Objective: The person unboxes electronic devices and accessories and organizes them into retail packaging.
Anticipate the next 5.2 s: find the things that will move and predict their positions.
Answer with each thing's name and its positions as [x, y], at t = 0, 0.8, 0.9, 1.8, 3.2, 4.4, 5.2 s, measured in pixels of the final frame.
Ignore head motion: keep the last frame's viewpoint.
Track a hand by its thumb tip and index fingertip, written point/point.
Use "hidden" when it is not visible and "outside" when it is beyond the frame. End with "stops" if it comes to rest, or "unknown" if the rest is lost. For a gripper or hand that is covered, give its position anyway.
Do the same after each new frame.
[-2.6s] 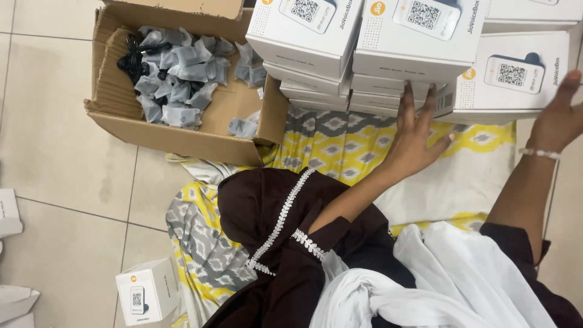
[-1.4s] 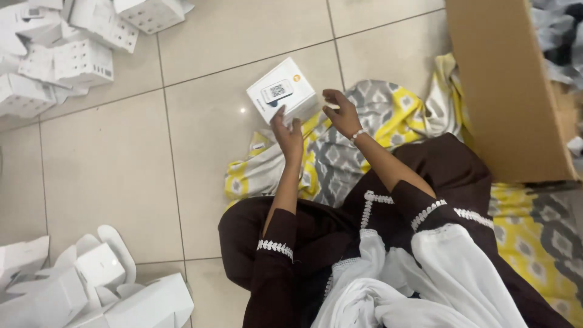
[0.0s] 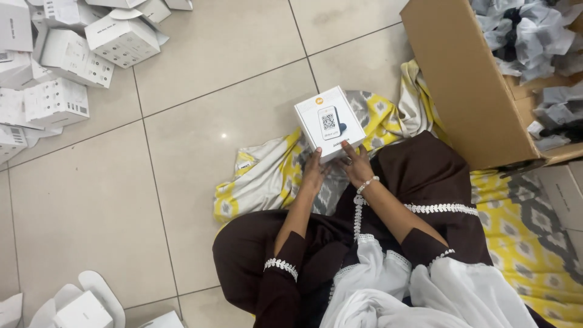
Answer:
white JioVoiceBox retail box: [330, 123] [339, 120] [337, 117] [323, 107] [322, 118] [321, 138] [321, 138]
white cardboard insert: hidden hidden hidden [328, 115] [276, 175] stops
left hand: [318, 150]/[316, 150] [323, 150]/[329, 145] [323, 152]/[327, 152] [337, 127]/[319, 103] [312, 139]/[296, 109] [487, 129]/[490, 111] [348, 181]/[345, 166]
right hand: [345, 143]/[353, 139] [364, 129]/[379, 119] [365, 109]/[376, 96] [348, 127]/[349, 107] [345, 120]/[335, 89] [500, 121]/[505, 113] [376, 163]/[373, 152]

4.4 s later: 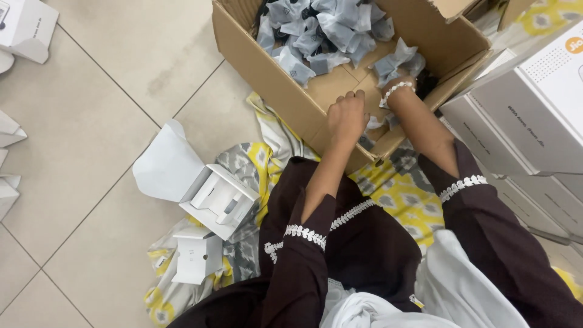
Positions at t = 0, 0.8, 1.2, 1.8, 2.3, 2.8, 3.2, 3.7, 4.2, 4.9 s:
coiled black cable: hidden [267, 214] [232, 193] [235, 187] [221, 202] stops
power adapter in translucent wrap: hidden hidden hidden hidden hidden hidden [299, 115] [236, 209] [230, 231] [239, 211]
left hand: [366, 116]/[359, 100] [264, 230]/[255, 218] [217, 212]/[213, 206] [224, 185]/[227, 182] [327, 81]/[328, 72] [326, 73]/[322, 69] [280, 102]/[288, 94] [238, 220]/[232, 203] [234, 239]/[216, 225] [225, 214]/[224, 213]
right hand: [382, 92]/[383, 82] [280, 202]/[272, 195] [241, 188]/[238, 186] [241, 178]/[240, 178] [339, 82]/[333, 70] [332, 74]/[337, 69] [309, 123]/[292, 103] [232, 197]/[223, 164] [247, 226]/[240, 219] [250, 219]/[234, 200]

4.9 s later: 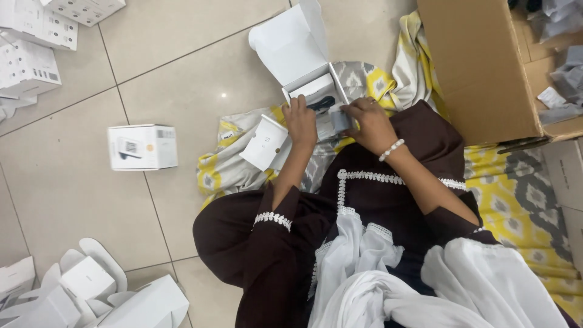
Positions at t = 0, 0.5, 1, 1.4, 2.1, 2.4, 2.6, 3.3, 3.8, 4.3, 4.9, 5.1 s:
white cardboard insert: [266, 144] [266, 144] [266, 144] [279, 134] [297, 120] [310, 110] [320, 110] [317, 114] [314, 106] [313, 105] [311, 101] [311, 101]
power adapter in translucent wrap: [340, 119] [320, 103] [319, 103] [320, 103] hidden hidden hidden hidden hidden hidden hidden hidden
left hand: [307, 121]/[306, 120] [306, 114]/[306, 117] [308, 114]/[307, 112] [288, 157]/[254, 118] [283, 158]/[258, 98] [287, 137]/[270, 88] [301, 134]/[285, 90] [302, 135]/[289, 98] [313, 129]/[285, 86] [292, 103]/[278, 84] [290, 88]/[246, 84] [258, 69]/[266, 72]
right hand: [345, 133]/[343, 105] [326, 105]/[318, 96] [322, 103]/[319, 94] [327, 102]/[314, 81] [333, 131]/[306, 88] [348, 123]/[328, 60] [352, 120]/[321, 66] [326, 104]/[295, 84] [336, 120]/[305, 69] [321, 113]/[302, 65] [320, 62]/[344, 38] [320, 39]/[335, 32]

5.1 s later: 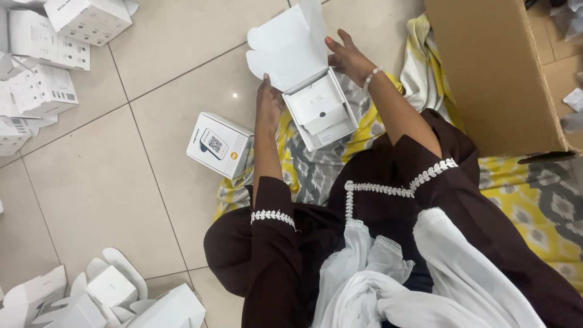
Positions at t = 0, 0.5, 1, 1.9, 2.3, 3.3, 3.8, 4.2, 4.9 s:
white JioVoiceBox retail box: [319, 104] [318, 100] [318, 104] [301, 110] [302, 109] [312, 75] [412, 154] outside outside
left hand: [264, 76]/[273, 77] [290, 98]/[289, 96] [313, 129]/[286, 110] [284, 129]/[275, 112] [278, 115]/[270, 99] [305, 135]/[288, 108] [404, 185]/[387, 156] outside outside
right hand: [327, 42]/[343, 32] [336, 73]/[338, 69] [344, 106]/[343, 73] [333, 109]/[325, 88] [332, 99]/[322, 78] [352, 81]/[360, 76] [444, 175]/[477, 129] outside outside

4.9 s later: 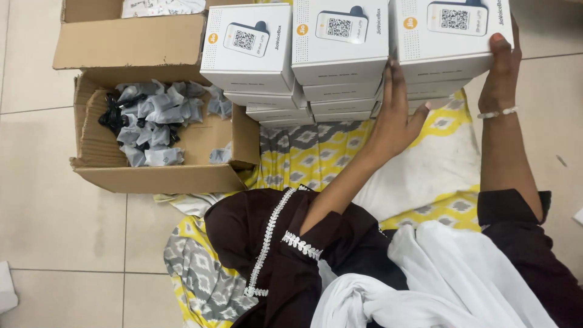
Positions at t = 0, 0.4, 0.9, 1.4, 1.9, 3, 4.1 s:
white JioVoiceBox retail box: [451, 36] [389, 55] hidden hidden hidden hidden hidden
white JioVoiceBox retail box: outside outside outside outside [201, 257] [192, 286] [201, 284]
left hand: [429, 105]/[394, 63] [353, 168]/[343, 136] outside outside [202, 290]/[197, 290] [199, 322]/[203, 306] [199, 315]/outside
right hand: [498, 40]/[499, 7] [392, 118]/[405, 97] outside outside/[142, 324] [208, 251]/[214, 251] [197, 292]/[199, 276] [175, 288]/[171, 283]

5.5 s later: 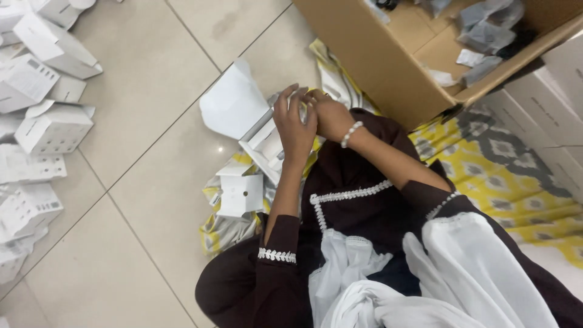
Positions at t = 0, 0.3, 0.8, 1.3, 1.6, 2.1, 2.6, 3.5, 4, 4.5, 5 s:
coiled black cable: hidden hidden outside outside [393, 21] [283, 166] [269, 158] stops
power adapter in translucent wrap: hidden hidden hidden hidden hidden hidden hidden hidden outside [316, 106] [272, 148]
left hand: [312, 109]/[304, 91] outside [377, 29]/[378, 29] outside [365, 48]/[358, 40] [304, 170]/[303, 164] [266, 160]/[263, 155] [402, 31]/[407, 12] [414, 15]/outside [311, 98]/[307, 94] [266, 167]/[251, 158]
right hand: [308, 117]/[300, 95] [414, 0]/outside [370, 24]/[362, 16] outside [419, 8]/outside [288, 173]/[279, 159] [284, 147]/[284, 146] [401, 18]/[404, 8] [415, 1]/outside [324, 126]/[319, 86] [286, 160]/[283, 149]

